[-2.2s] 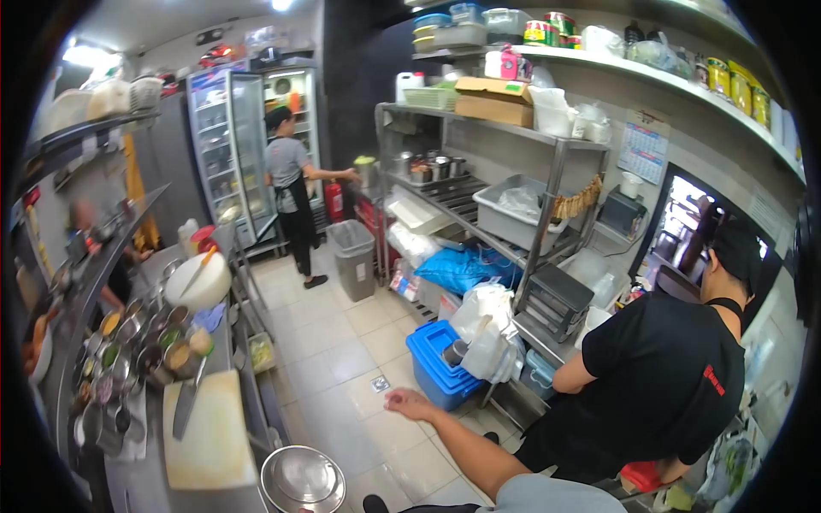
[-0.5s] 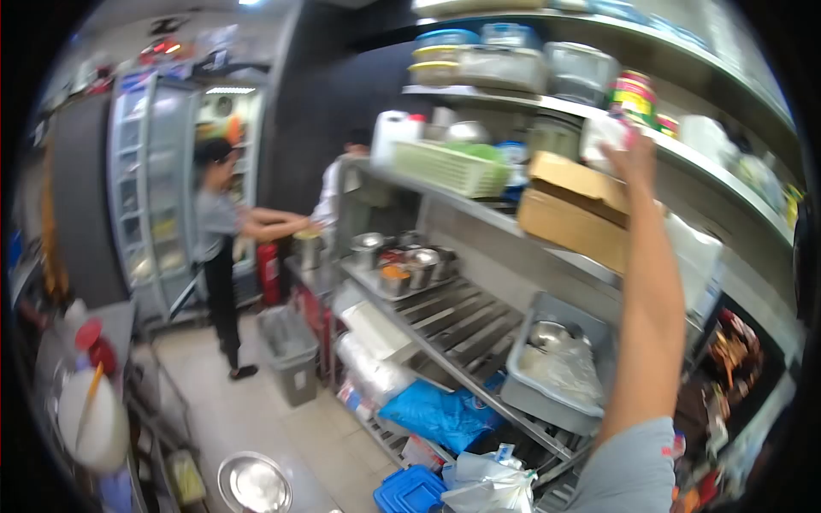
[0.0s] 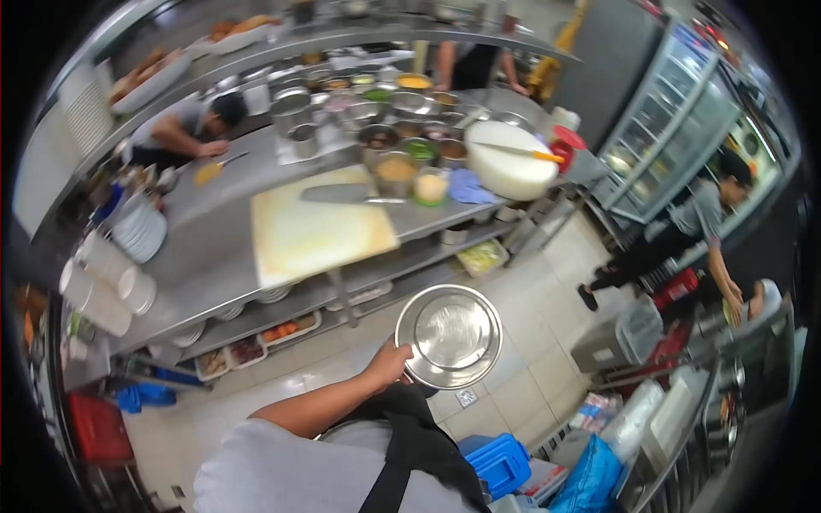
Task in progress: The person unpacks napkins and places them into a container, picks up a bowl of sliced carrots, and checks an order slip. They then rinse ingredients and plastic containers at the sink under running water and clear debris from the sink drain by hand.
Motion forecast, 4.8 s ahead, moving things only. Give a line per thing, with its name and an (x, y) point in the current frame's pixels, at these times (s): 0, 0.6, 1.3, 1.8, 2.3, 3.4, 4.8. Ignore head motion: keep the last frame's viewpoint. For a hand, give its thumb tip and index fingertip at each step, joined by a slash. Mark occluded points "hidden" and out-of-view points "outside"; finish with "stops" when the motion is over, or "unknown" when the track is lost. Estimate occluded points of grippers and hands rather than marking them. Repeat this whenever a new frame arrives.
round steel container: (449, 336) (185, 257) (180, 239) stops
pink and clear plastic napkin wrapper: hidden (256, 243) (245, 221) (261, 215) (256, 215) (212, 183) (257, 202)
left hand: (409, 347)/(410, 341) (183, 283)/(196, 287) (224, 251)/(216, 236) (260, 216)/(254, 203) (254, 220)/(245, 213) (223, 159)/(223, 154) (241, 145)/(246, 149)

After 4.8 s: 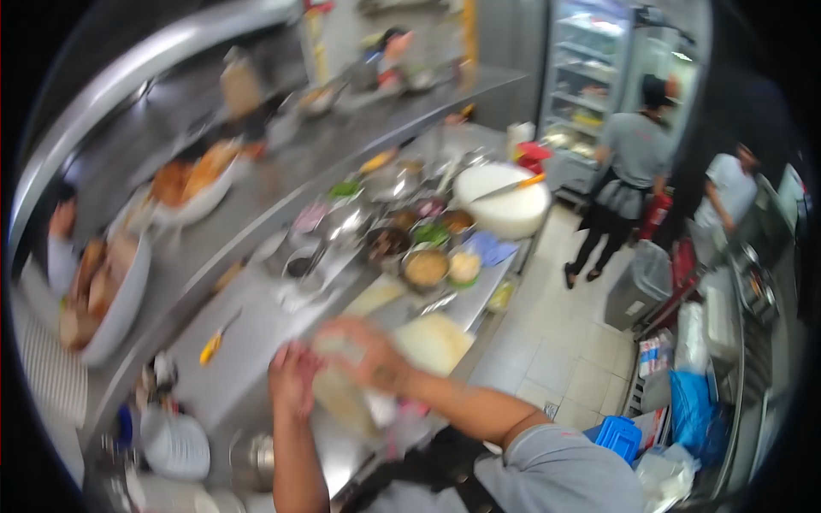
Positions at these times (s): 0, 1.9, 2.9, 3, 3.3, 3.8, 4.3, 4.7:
pink and clear plastic napkin wrapper: (378, 400) (347, 379) (335, 380) (335, 379) (326, 395) (339, 399) (333, 370) (318, 371)
left hand: (295, 340)/(303, 341) (331, 391)/(328, 383) (327, 389)/(315, 368) (329, 389)/(314, 367) (316, 400)/(293, 385) (273, 397)/(268, 392) (283, 390)/(288, 366) (294, 382)/(287, 365)
right hand: (331, 361)/(323, 334) (379, 351)/(376, 346) (370, 387)/(365, 375) (369, 391)/(364, 380) (363, 364)/(356, 354) (360, 356)/(361, 348) (341, 382)/(335, 363) (332, 372)/(322, 359)

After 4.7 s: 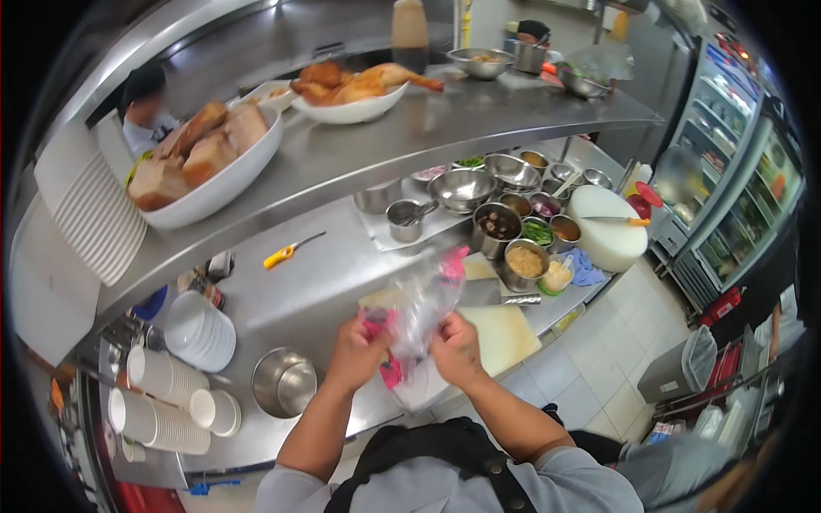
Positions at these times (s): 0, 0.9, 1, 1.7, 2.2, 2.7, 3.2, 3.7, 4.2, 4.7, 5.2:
pink and clear plastic napkin wrapper: (413, 321) (378, 340) (383, 345) (383, 325) (423, 336) (407, 333) (418, 347) (410, 340) (403, 334) (402, 335) (402, 346)
left hand: (384, 322)/(381, 303) (371, 344)/(368, 319) (360, 348)/(363, 324) (327, 315)/(339, 301) (383, 330)/(401, 321) (373, 317)/(385, 321) (411, 349)/(399, 350) (382, 346)/(372, 346) (374, 299)/(387, 306) (387, 334)/(385, 324) (372, 348)/(367, 332)
right hand: (427, 326)/(422, 310) (410, 341)/(409, 332) (423, 335)/(416, 325) (443, 325)/(441, 328) (448, 304)/(439, 296) (416, 338)/(424, 319) (425, 296)/(444, 308) (486, 246)/(501, 270) (433, 328)/(445, 309) (435, 311)/(431, 308) (432, 332)/(428, 331)

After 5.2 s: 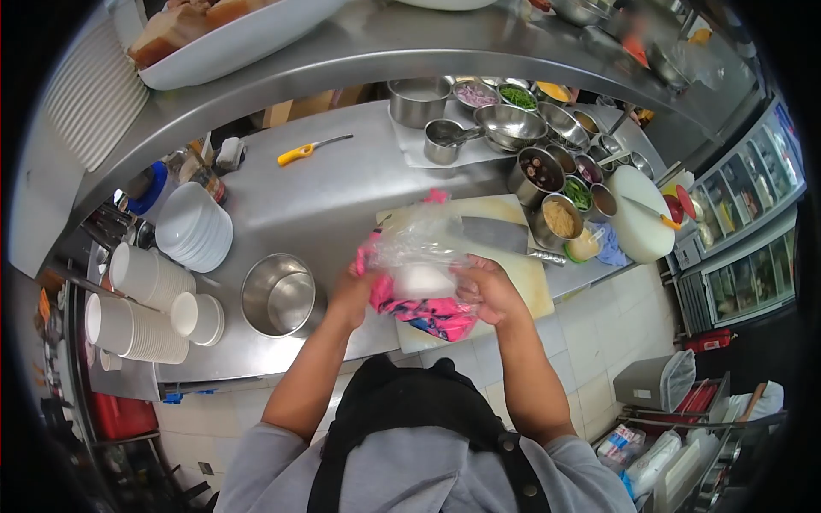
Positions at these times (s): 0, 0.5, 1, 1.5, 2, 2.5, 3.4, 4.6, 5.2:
pink and clear plastic napkin wrapper: (423, 276) (433, 274) (443, 288) (471, 303) (475, 308) (469, 302) (467, 302) (435, 265) (437, 289)
stack of white napkins: (422, 281) (419, 280) (415, 280) (449, 298) (454, 305) (438, 304) hidden (462, 291) (534, 228)
left hand: (387, 272)/(385, 252) (414, 252)/(416, 246) (400, 268)/(396, 269) (437, 288)/(430, 269) (437, 289)/(436, 273) (430, 280)/(427, 267) (414, 270)/(414, 261) (404, 262)/(404, 256) (381, 238)/(375, 228)
right hand: (462, 267)/(458, 265) (451, 296)/(453, 270) (470, 313)/(473, 287) (477, 328)/(484, 297) (480, 327)/(488, 300) (466, 325)/(474, 295) (446, 317)/(449, 296) (471, 308)/(480, 268) (568, 233)/(543, 213)

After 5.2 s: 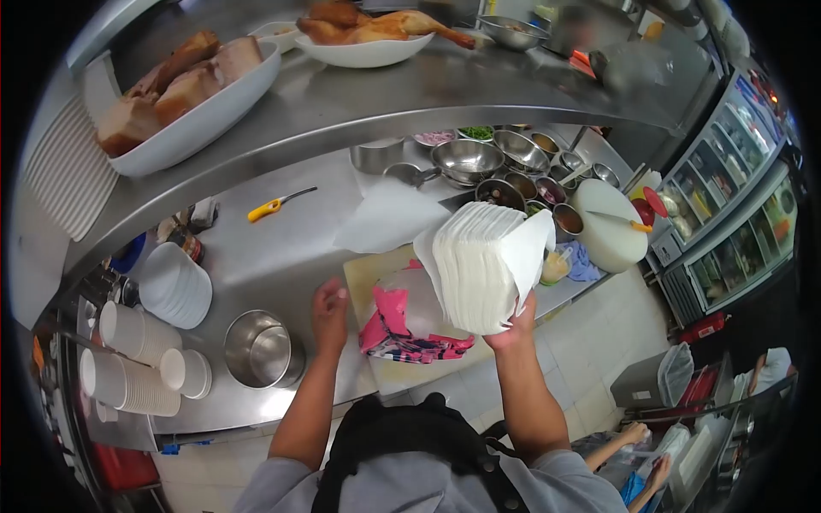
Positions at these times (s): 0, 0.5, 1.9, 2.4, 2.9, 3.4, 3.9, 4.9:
stack of white napkins: (485, 267) (454, 262) (357, 305) (243, 376) (198, 361) (196, 348) (206, 359) (239, 363)
left hand: (345, 291)/(339, 281) (350, 283)/(311, 249) (323, 330)/(300, 313) (241, 388)/(204, 349) (184, 370)/(198, 332) (191, 357)/(202, 329) (184, 372)/(184, 338) (201, 374)/(205, 340)
right hand: (519, 267)/(493, 252) (497, 258)/(465, 243) (399, 314)/(392, 271) (282, 382)/(259, 340) (219, 379)/(220, 329) (208, 381)/(199, 376) (220, 367)/(227, 309) (268, 335)/(271, 321)

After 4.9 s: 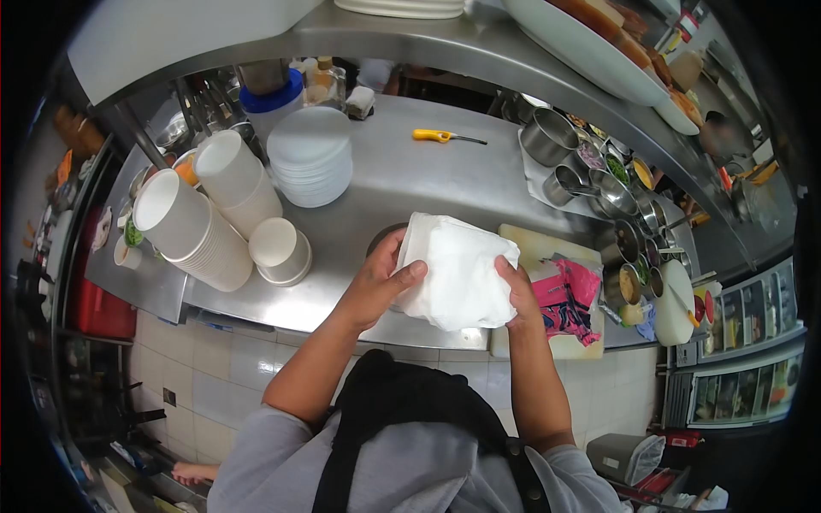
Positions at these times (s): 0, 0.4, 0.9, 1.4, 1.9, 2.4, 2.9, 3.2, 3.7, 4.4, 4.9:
round steel container: (382, 239) (382, 239) (382, 239) (382, 239) (382, 239) (382, 239) (382, 239) (416, 264) (440, 267) hidden hidden
pink and clear plastic napkin wrapper: (567, 300) (567, 300) (567, 300) (567, 300) (567, 300) (567, 300) (567, 300) (567, 300) (567, 300) (637, 411) (637, 503)
stack of white napkins: (458, 272) (460, 275) (451, 292) (461, 261) (413, 257) (410, 260) (407, 256) (407, 267) (447, 259) hidden hidden
left hand: (428, 267)/(421, 229) (429, 279)/(414, 224) (431, 296)/(445, 233) (378, 203)/(422, 199) (384, 250)/(400, 249) (402, 297)/(400, 285) (407, 287)/(402, 276) (388, 264)/(383, 235) (432, 288)/(427, 277) (617, 421)/(627, 399) (642, 492)/(648, 492)
right hand: (496, 257)/(482, 244) (514, 279)/(504, 231) (467, 320)/(467, 219) (481, 254)/(470, 213) (421, 248)/(425, 232) (413, 258)/(422, 240) (411, 268)/(427, 238) (402, 278)/(412, 232) (573, 327)/(623, 312) (647, 431)/(672, 413) outside

